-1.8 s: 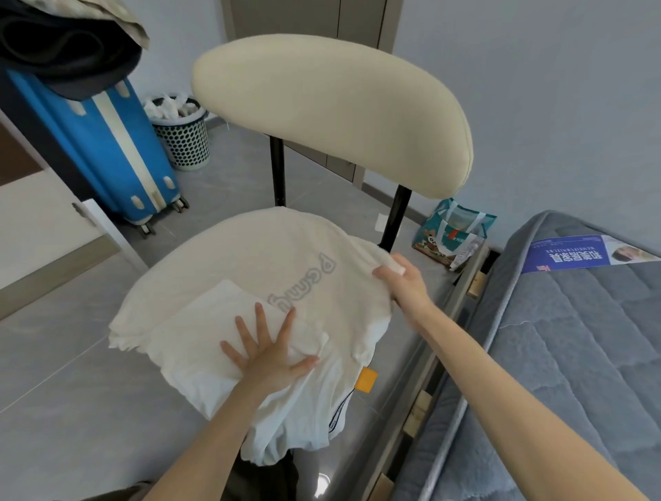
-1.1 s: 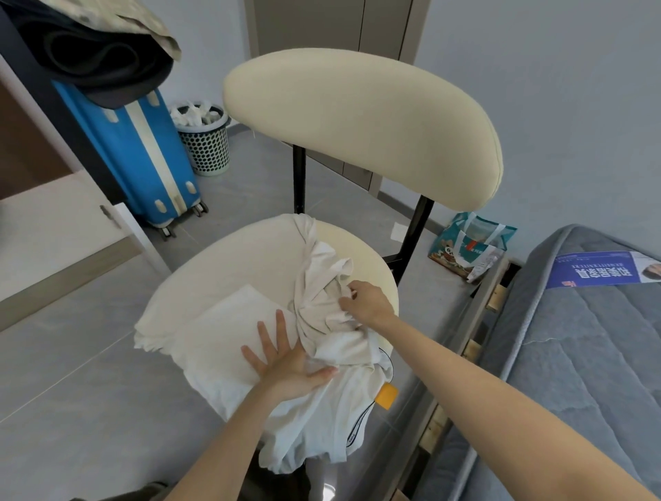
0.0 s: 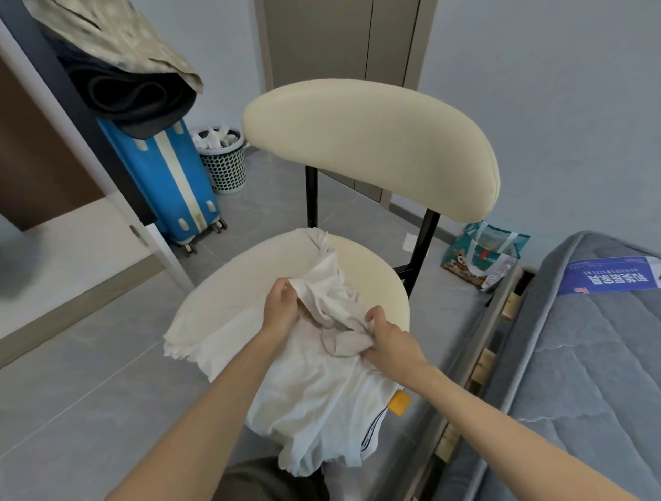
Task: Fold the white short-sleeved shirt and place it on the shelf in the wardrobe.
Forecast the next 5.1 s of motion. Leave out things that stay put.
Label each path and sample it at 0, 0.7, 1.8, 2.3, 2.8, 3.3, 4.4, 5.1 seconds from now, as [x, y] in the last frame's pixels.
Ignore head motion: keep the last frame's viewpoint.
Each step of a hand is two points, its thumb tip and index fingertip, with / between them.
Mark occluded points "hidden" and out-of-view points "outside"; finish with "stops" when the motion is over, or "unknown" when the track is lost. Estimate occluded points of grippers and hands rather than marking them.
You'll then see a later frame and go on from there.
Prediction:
white short-sleeved shirt: [294, 346] [313, 346] [317, 330] [308, 338] [309, 340] [301, 333] [299, 340] [312, 349]
left hand: [290, 287]/[301, 287] [313, 296]/[321, 303] [352, 265]/[348, 266] [317, 280]/[315, 288] [306, 288]/[296, 288] [372, 362]/[358, 326] [361, 462]/[336, 399] [365, 440]/[371, 453]
right hand: [366, 345]/[366, 324] [399, 314]/[392, 334] [408, 295]/[403, 304] [379, 334]/[380, 338] [380, 342]/[392, 347] [406, 338]/[409, 351] [396, 313]/[394, 326] [439, 316]/[447, 304]

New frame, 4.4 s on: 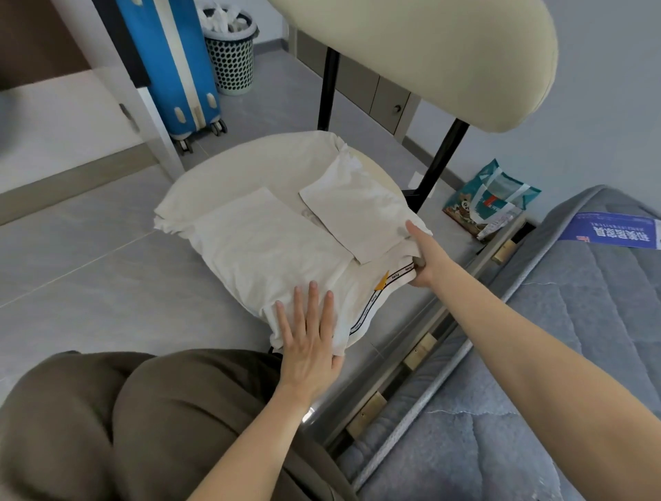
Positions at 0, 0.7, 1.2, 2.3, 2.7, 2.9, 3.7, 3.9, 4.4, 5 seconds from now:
white short-sleeved shirt: [294, 236] [308, 240] [299, 220] [279, 210] [288, 217] [287, 218] [308, 229] [324, 245] [300, 229] [272, 214]
left hand: [338, 351]/[323, 293] [350, 321]/[353, 334] [306, 238]/[303, 262] [323, 260]/[311, 222] [326, 355]/[317, 271] [283, 352]/[309, 269] [327, 328]/[367, 291] [354, 339]/[398, 317] [249, 254]/[256, 263] [184, 193]/[182, 172]
right hand: [397, 225]/[392, 241] [441, 233]/[450, 225] [430, 203]/[437, 196] [388, 219]/[399, 203] [388, 217]/[402, 197] [395, 221]/[414, 199] [455, 225]/[444, 225] [481, 242]/[462, 242] [406, 173]/[408, 167] [291, 160]/[294, 145]

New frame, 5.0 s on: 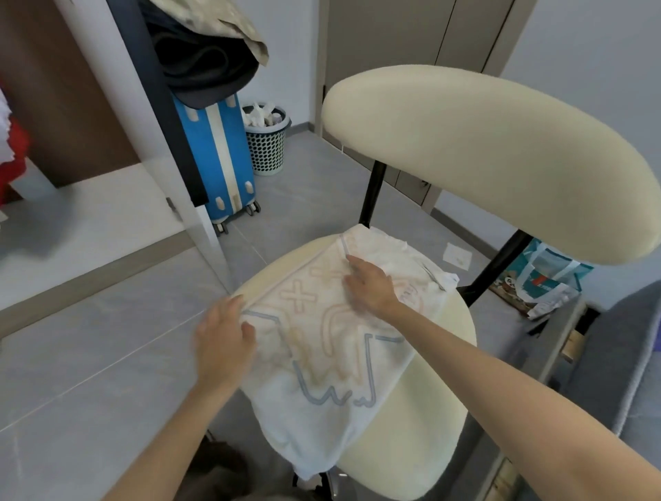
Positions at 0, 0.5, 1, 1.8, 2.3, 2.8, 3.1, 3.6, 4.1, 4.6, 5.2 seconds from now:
white short-sleeved shirt: [330, 336] [332, 331] [329, 323] [338, 327] [346, 341] [395, 360] [402, 370] [547, 451] [399, 419] [369, 299] [371, 332]
left hand: [244, 323]/[240, 297] [332, 338]/[326, 304] [398, 365]/[362, 310] [349, 341]/[348, 310] [285, 328]/[275, 303] [366, 386]/[321, 372] [351, 379]/[343, 371] [369, 339]/[358, 307] [326, 316]/[301, 315] [303, 224]/[294, 224] [334, 364]/[310, 346]
right hand: [347, 274]/[348, 255] [422, 290]/[421, 276] [459, 283]/[456, 286] [428, 317]/[452, 304] [394, 386]/[407, 360] [456, 394]/[463, 401] [475, 381]/[469, 380] outside [515, 323]/[491, 324] [453, 239]/[440, 237] [443, 343]/[447, 352]

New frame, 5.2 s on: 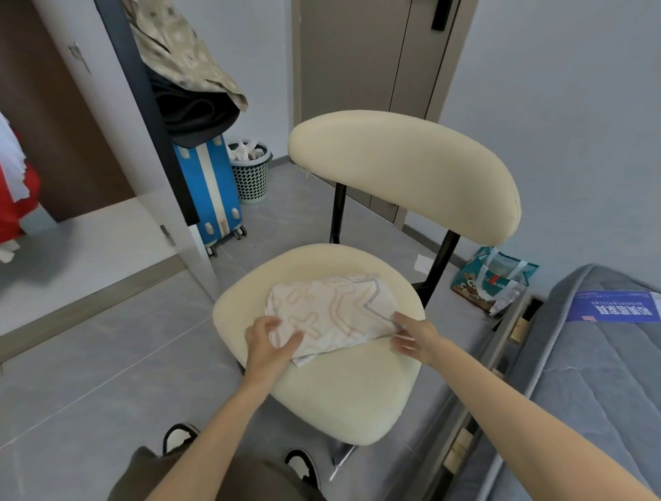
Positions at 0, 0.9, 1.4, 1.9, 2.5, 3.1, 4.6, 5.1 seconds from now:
white short-sleeved shirt: [333, 313] [336, 323] [339, 323] [336, 323] [325, 318] [198, 258] hidden hidden
left hand: [301, 336]/[283, 324] [280, 298]/[273, 302] [331, 302]/[323, 281] [302, 312]/[281, 296] [291, 300]/[273, 301] [138, 238]/[107, 238] unknown
right hand: [392, 320]/[396, 327] [336, 313]/[337, 290] [342, 301]/[336, 283] [367, 295]/[378, 283] [353, 286]/[369, 267] [232, 217]/[256, 199] unknown

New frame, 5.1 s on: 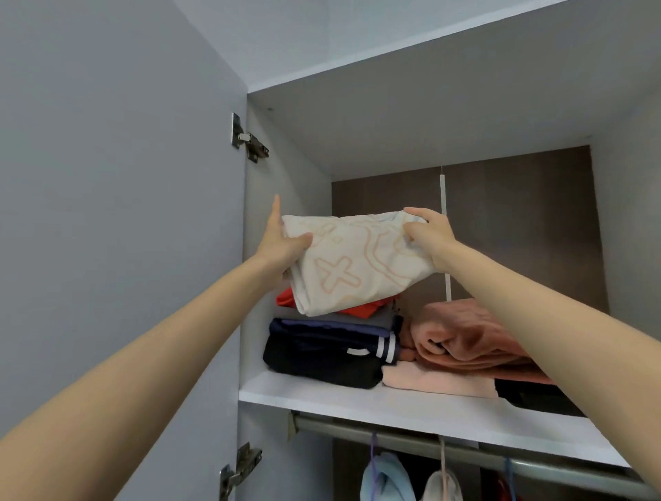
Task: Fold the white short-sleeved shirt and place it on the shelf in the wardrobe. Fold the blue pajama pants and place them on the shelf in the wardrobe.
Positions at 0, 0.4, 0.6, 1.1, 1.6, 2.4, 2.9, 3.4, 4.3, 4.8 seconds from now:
white short-sleeved shirt: [356, 260] [340, 257] [335, 252] [341, 280] [340, 292] [325, 283] [325, 283] [325, 283] hidden hidden
left hand: [310, 233]/[274, 195] [311, 249]/[316, 232] [316, 250]/[312, 238] [313, 260]/[309, 253] [323, 277]/[323, 274] [300, 287]/[302, 270] [309, 452]/[326, 387] unknown
right hand: [409, 236]/[401, 209] [377, 231]/[359, 212] [363, 223]/[344, 212] [345, 254]/[339, 247] [332, 269]/[329, 267] [362, 274]/[353, 268] [445, 466]/[436, 429] unknown

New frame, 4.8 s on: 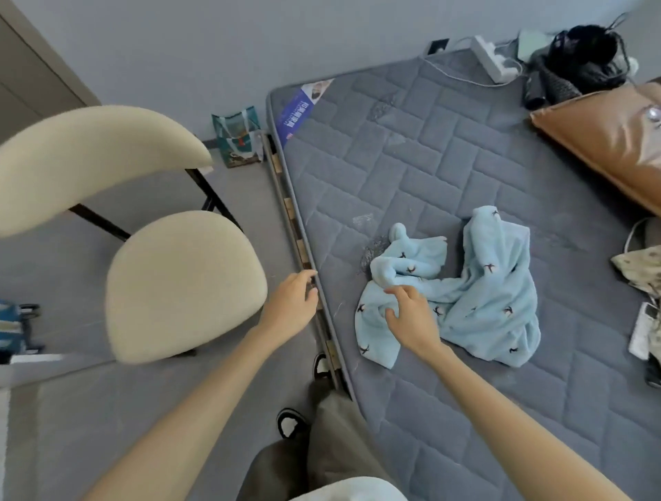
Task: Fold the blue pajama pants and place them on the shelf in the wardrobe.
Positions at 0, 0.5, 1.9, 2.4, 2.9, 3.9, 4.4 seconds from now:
light blue pajama pants: [465, 294] [465, 294] [424, 284] [412, 283] [407, 285] [414, 290] [356, 296]
left hand: [313, 285]/[315, 268] [397, 292]/[404, 267] [418, 291]/[413, 264] [360, 295]/[365, 283] [343, 296]/[346, 284] [398, 291]/[404, 296] [302, 299]/[291, 288]
right hand: [389, 308]/[387, 288] [446, 312]/[442, 282] [459, 294]/[480, 269] [440, 306]/[438, 301] [442, 306]/[451, 298] [452, 332]/[446, 315] [373, 289]/[380, 286]

